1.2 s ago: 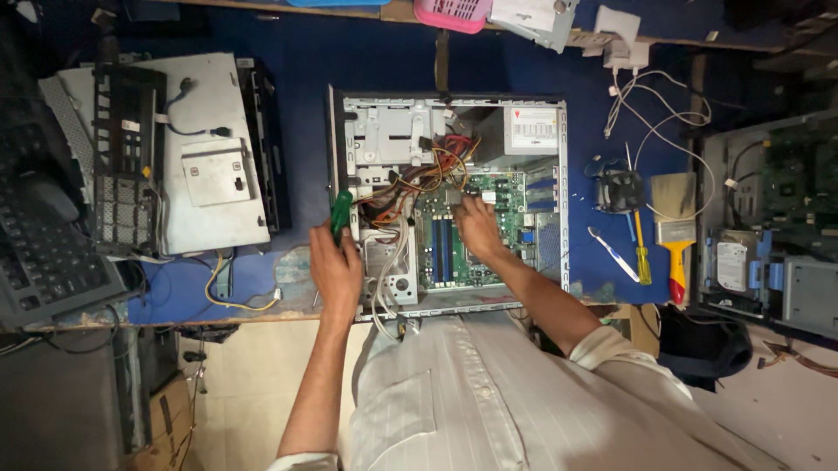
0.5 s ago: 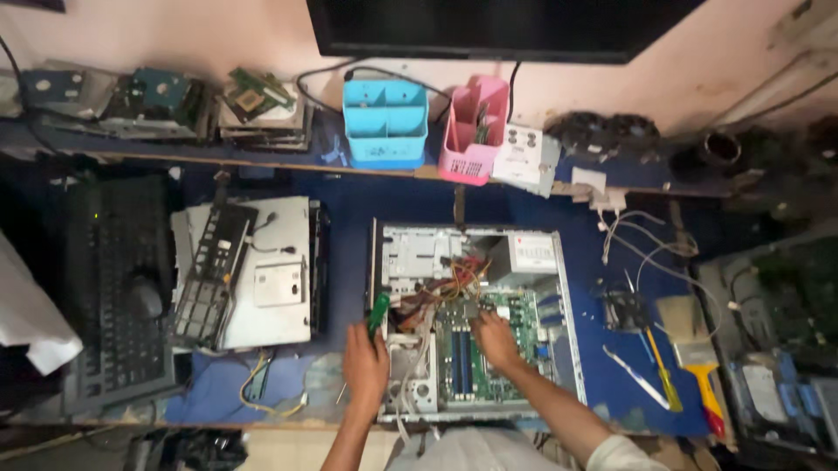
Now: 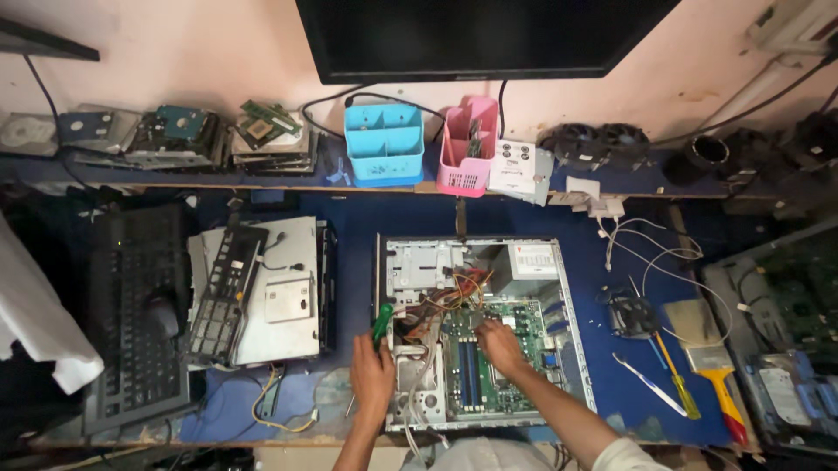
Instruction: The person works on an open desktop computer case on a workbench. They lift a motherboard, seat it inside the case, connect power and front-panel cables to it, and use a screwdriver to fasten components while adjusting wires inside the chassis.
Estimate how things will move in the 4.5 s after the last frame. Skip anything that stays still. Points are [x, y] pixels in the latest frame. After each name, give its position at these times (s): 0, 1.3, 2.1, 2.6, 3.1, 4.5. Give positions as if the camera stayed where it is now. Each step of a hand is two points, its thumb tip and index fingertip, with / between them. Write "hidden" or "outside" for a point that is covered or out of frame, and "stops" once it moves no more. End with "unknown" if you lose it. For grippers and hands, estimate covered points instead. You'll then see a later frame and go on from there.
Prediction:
green-handled screwdriver: [380, 327] [382, 331] [381, 332] [381, 331] [394, 339] [495, 325]
left hand: [384, 341]/[373, 333] [384, 347]/[376, 338] [384, 347]/[375, 338] [384, 348]/[375, 338] [399, 347]/[392, 333] [485, 339]/[484, 334]
right hand: [477, 336]/[474, 330] [478, 340]/[474, 335] [484, 344]/[480, 339] [482, 344]/[477, 336] [487, 326]/[489, 319] [497, 328]/[496, 310]

